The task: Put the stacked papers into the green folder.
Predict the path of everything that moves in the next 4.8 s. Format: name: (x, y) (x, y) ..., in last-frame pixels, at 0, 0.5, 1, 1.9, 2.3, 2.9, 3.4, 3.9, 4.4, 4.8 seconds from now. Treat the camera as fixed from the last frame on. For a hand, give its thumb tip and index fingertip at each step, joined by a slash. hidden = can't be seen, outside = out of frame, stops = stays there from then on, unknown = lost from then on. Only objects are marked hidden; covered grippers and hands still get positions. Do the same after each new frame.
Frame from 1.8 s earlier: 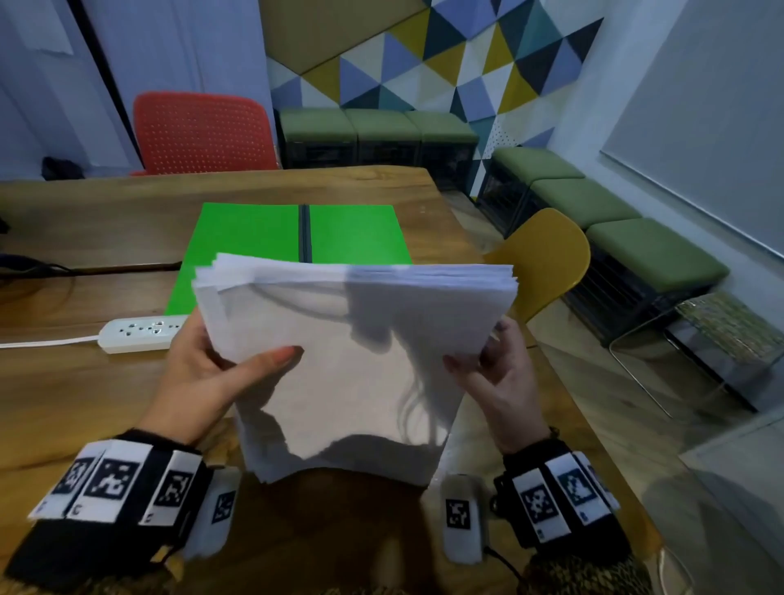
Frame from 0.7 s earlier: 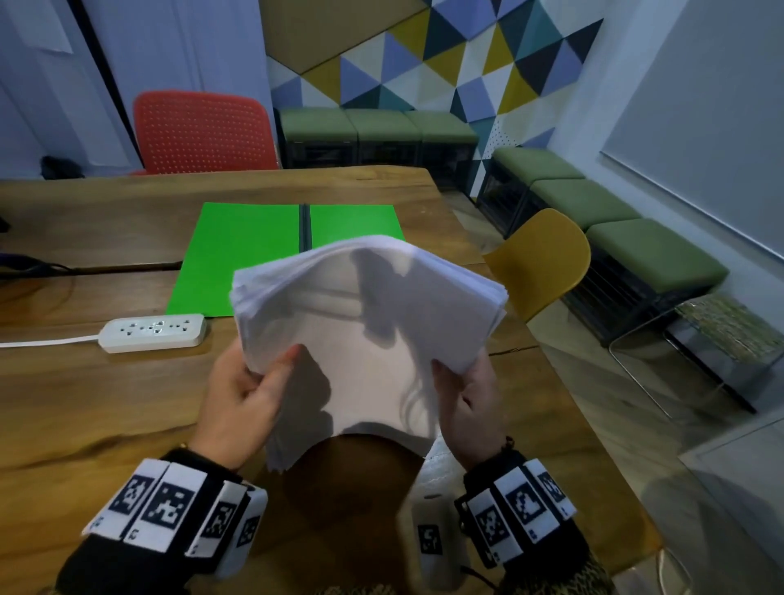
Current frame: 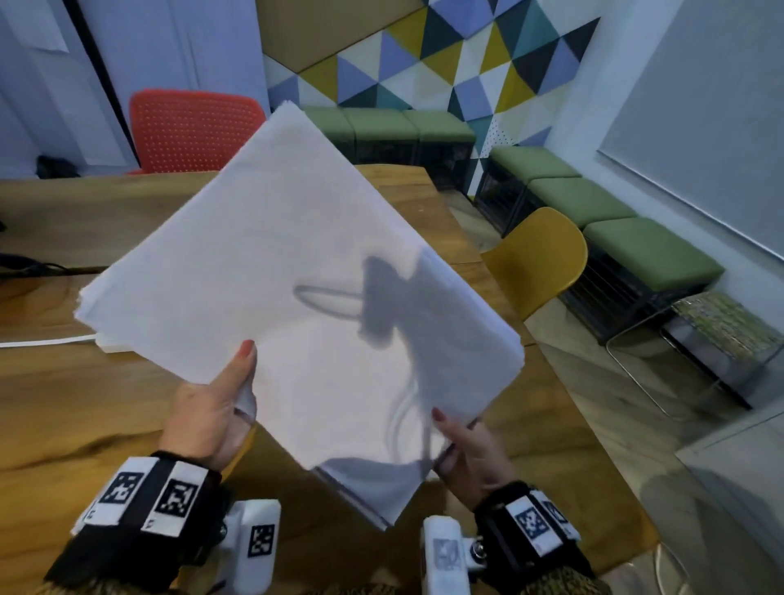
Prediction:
stack of white papers: (312, 307) (352, 357) (353, 381) (352, 385) (353, 382) (352, 385) (352, 379) (351, 381) (355, 380) (357, 371)
left hand: (253, 349)/(267, 336) (251, 383)/(252, 356) (265, 401)/(248, 354) (223, 333)/(210, 330) (228, 329)/(209, 329) (224, 336)/(211, 335) (204, 340)/(223, 361) (241, 384)/(226, 351) (250, 395)/(253, 382) (256, 401)/(248, 384)
right hand: (430, 422)/(419, 389) (456, 391)/(460, 379) (443, 415)/(467, 384) (491, 337)/(491, 346) (493, 339)/(496, 342) (487, 336)/(492, 345) (501, 339)/(486, 351) (466, 388)/(477, 355) (458, 402)/(468, 374) (458, 404)/(464, 388)

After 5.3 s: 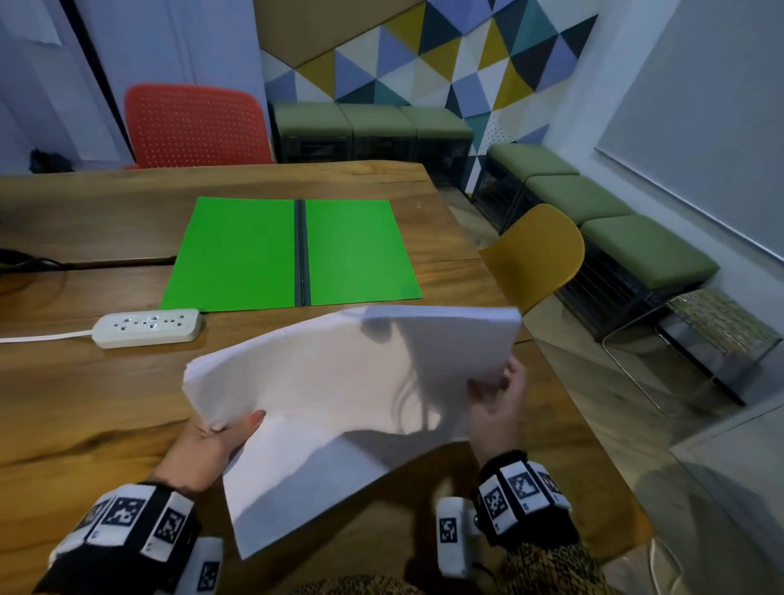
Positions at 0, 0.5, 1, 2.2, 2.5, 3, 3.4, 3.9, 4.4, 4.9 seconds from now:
stack of white papers: (343, 405) (387, 322) (362, 349) (364, 343) (363, 342) (364, 348) (363, 348) (361, 345) (349, 413) (349, 339)
left hand: (266, 412)/(268, 401) (261, 408)/(265, 373) (302, 381)/(297, 348) (284, 315)/(269, 248) (299, 321)/(212, 220) (297, 361)/(290, 328) (302, 378)/(296, 360) (298, 406)/(299, 403) (308, 435)/(316, 412) (310, 358)/(311, 344)
right hand: (464, 383)/(496, 352) (452, 350)/(458, 335) (427, 382)/(424, 363) (451, 331)/(463, 268) (444, 334)/(515, 251) (444, 348)/(464, 315) (432, 376)/(445, 343) (420, 406)/(427, 383) (415, 429)/(411, 414) (407, 378)/(405, 361)

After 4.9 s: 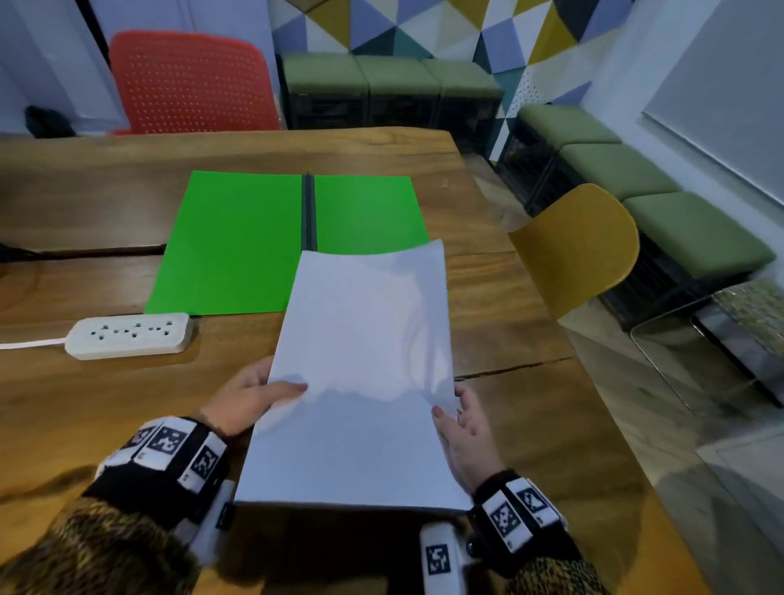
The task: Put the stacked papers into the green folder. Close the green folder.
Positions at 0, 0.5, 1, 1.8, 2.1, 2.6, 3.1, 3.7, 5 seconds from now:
stack of white papers: (363, 368) (385, 333) (441, 393) (453, 437) (453, 437) (461, 431) (467, 434) (468, 428) hidden
green folder: (306, 240) (317, 242) (354, 355) (382, 382) (387, 383) (389, 385) (388, 383) (406, 409) (345, 407)
left hand: (314, 405)/(317, 374) (301, 350)/(296, 313) (313, 432)/(307, 408) (294, 415)/(254, 401) (293, 404)/(295, 420) (319, 431)/(313, 409) (266, 370)/(254, 390) (334, 408)/(322, 411) (260, 479)/(249, 458)
right hand: (431, 412)/(430, 395) (442, 385)/(446, 369) (494, 452)/(505, 438) (500, 505)/(510, 485) (501, 500)/(512, 480) (510, 495)/(519, 476) (523, 497)/(530, 476) (517, 474)/(525, 483) (406, 427)/(429, 408)

